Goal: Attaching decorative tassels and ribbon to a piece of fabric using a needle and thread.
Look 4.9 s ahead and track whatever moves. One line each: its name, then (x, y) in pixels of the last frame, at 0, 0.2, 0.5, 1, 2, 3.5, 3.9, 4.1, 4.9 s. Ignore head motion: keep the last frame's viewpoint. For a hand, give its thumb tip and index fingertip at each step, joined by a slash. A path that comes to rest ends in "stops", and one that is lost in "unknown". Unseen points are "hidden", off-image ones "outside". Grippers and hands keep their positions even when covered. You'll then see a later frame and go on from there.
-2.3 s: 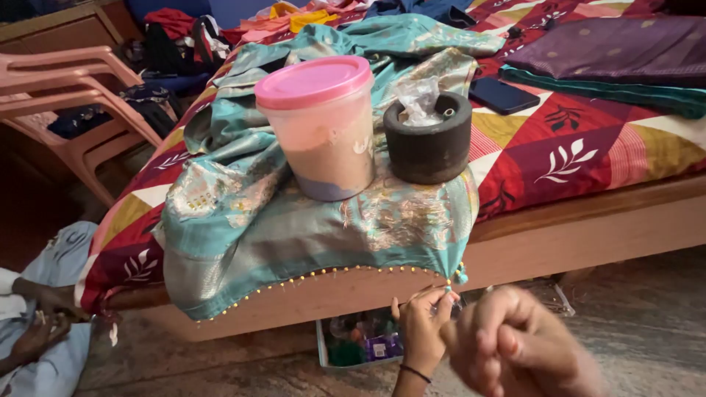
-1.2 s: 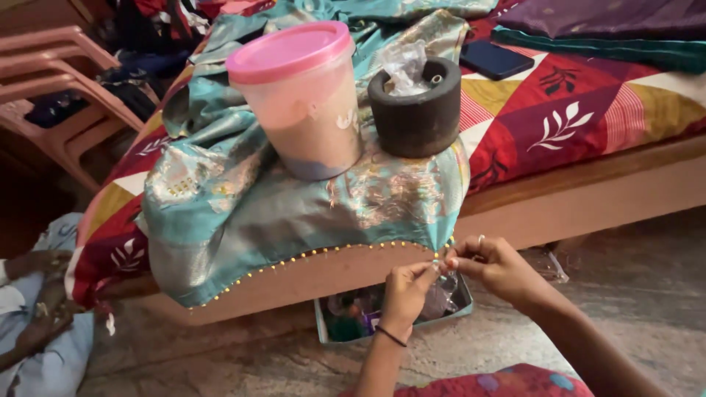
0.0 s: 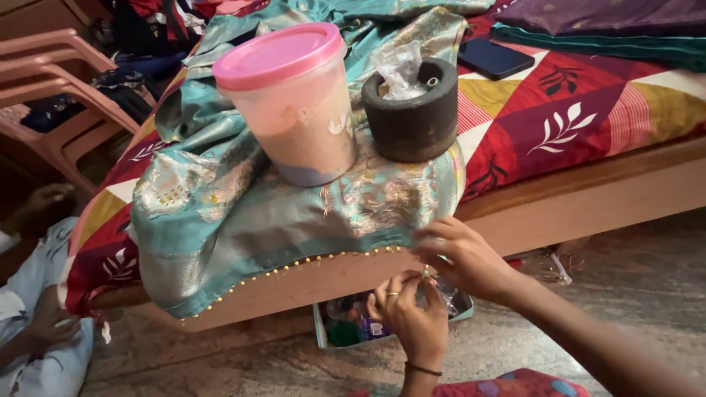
teal thread tassel: (426, 277) (424, 274) (423, 273) hidden hidden (435, 270) (440, 270) (440, 267) (447, 268)
left hand: (431, 279)/(425, 276) (427, 280)/(434, 285) (425, 279)/(429, 281) (429, 281)/(424, 279) (426, 288)/(422, 283) (438, 276)/(437, 279) (443, 282)/(432, 277) (449, 283)/(442, 275) (444, 272)/(442, 271)
right hand: (426, 269)/(423, 262) (438, 282)/(430, 273) (460, 282)/(439, 271) (418, 272)/(404, 261) (405, 269)/(407, 264) (446, 268)/(439, 268) (450, 269)/(445, 271) (453, 267)/(448, 266) (458, 269)/(459, 267)

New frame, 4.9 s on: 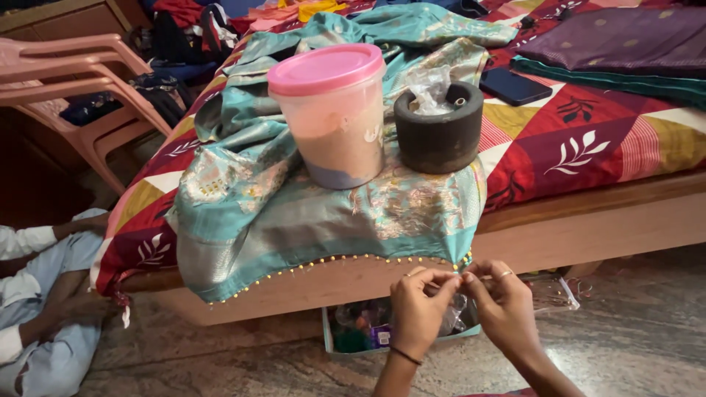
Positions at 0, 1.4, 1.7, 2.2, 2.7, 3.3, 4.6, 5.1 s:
teal thread tassel: (457, 276) (462, 278) (465, 274) (461, 270) (458, 266) (463, 277) (449, 279) (442, 267)
left hand: (454, 278)/(453, 278) (456, 273)/(454, 274) (466, 277)/(463, 274) (457, 263)/(452, 259) (450, 267)/(451, 268) (444, 261)/(448, 273) (445, 284)/(449, 288) (436, 277)/(437, 277)
right hand: (468, 278)/(468, 276) (474, 287)/(473, 290) (479, 274)/(477, 271) (471, 267)/(465, 255) (464, 278)/(467, 265) (485, 260)/(481, 259) (458, 298)/(460, 290) unknown

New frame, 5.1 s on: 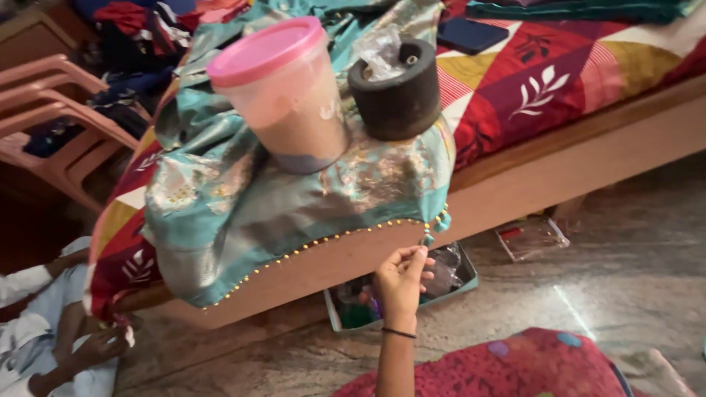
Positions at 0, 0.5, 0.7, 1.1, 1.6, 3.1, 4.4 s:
large black-handled scissors: hidden hidden hidden (540, 327) (512, 295) (554, 247) (542, 239)
teal thread tassel: (427, 239) (438, 242) (439, 244) (434, 244) hidden (445, 239) (440, 239)
left hand: (422, 251)/(424, 250) (424, 248)/(424, 249) (424, 249)/(418, 252) (410, 248)/(416, 250) (416, 249)/(419, 251) (444, 269)/(458, 268) (436, 267)/(450, 267)

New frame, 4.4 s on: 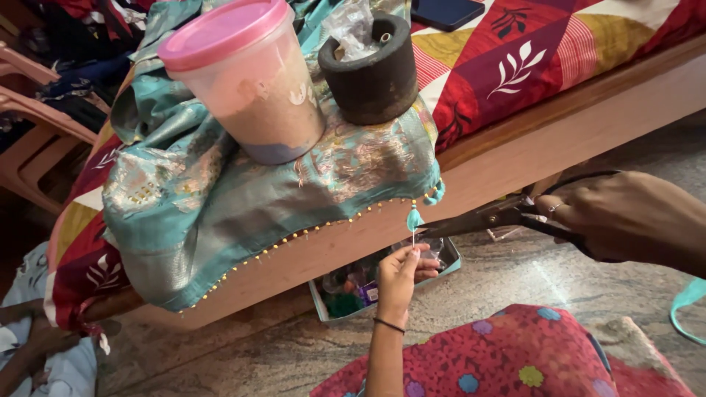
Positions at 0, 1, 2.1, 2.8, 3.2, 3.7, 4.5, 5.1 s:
large black-handled scissors: (516, 214) (495, 213) (544, 303) hidden hidden hidden hidden hidden
sewing needle with thread: (415, 244) hidden hidden (423, 366) stops
dark brown comb: hidden hidden outside outside hidden hidden (507, 385) (519, 380)
left hand: (413, 249)/(428, 249) (414, 261)/(422, 258) (444, 341)/(452, 337) (402, 237)/(401, 231) (411, 210)/(417, 206) (410, 213)/(419, 211) (416, 224)/(427, 229) (417, 227)/(429, 229)
right hand: (577, 217)/(547, 193) (525, 230)/(520, 204) (574, 359)/(591, 345) outside (494, 346)/(476, 321) (471, 226)/(440, 217) outside/(534, 385) outside/(622, 382)

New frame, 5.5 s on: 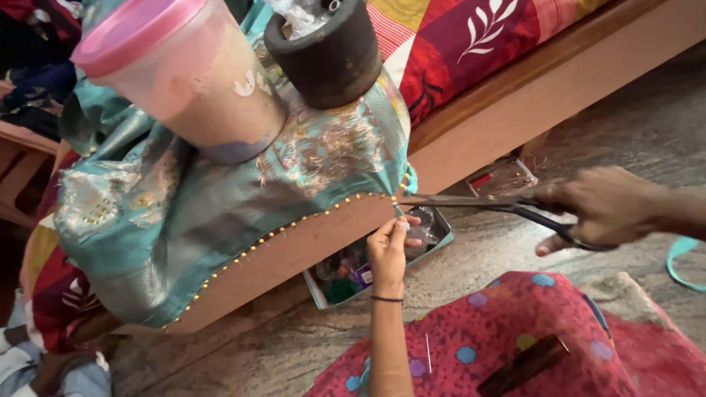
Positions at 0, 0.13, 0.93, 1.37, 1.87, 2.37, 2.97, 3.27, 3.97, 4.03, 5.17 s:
teal silk saree with beaded edge: (238, 187) (241, 188) (241, 188) (246, 188) (228, 194) (228, 194) (225, 196) (222, 194) (222, 193) (224, 195) (234, 199)
large black-handled scissors: (505, 203) (496, 198) (475, 207) (480, 207) (532, 301) hidden hidden hidden hidden hidden hidden
teal thread tassel: (398, 213) (390, 214) (398, 212) (405, 210) (394, 191) (394, 191) (390, 193) (388, 194) hidden hidden (414, 192)
left hand: (400, 220)/(414, 221) (392, 221)/(405, 220) (402, 224)/(411, 223) (407, 220)/(415, 220) (363, 264)/(367, 259) (352, 255)/(352, 262) (388, 198)/(397, 197) (392, 206)/(388, 198) (398, 195)/(398, 190) (395, 196)/(395, 189) (391, 191)/(404, 176)
right hand: (542, 256)/(528, 198) (528, 249)/(514, 190) (503, 255)/(485, 194) (507, 249)/(534, 210) (545, 339)/(566, 318) unknown

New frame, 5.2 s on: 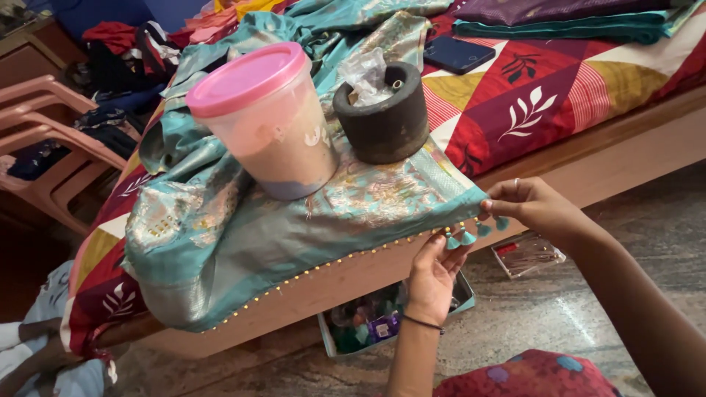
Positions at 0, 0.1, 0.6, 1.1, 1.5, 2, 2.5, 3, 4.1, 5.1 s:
teal thread tassel: (452, 243) (454, 243) (453, 245) (452, 247) (452, 248) (454, 247) (456, 246) (458, 245) (432, 252) hidden
left hand: (437, 238)/(450, 226) (442, 238)/(451, 228) (445, 236)/(448, 221) (454, 237)/(454, 227) (437, 232)/(452, 229) (453, 240)/(463, 238) (436, 242)/(441, 216) (431, 220)/(457, 206) (456, 252)/(471, 254) (465, 253)/(459, 244)
right hand: (487, 206)/(481, 210) (487, 208)/(481, 211) (487, 208)/(481, 212) (486, 215)/(479, 218) (488, 217)/(482, 220) (484, 218)/(477, 220) (491, 203)/(486, 210) (489, 202)/(481, 205) (457, 246)/(455, 245) (472, 249)/(470, 248)

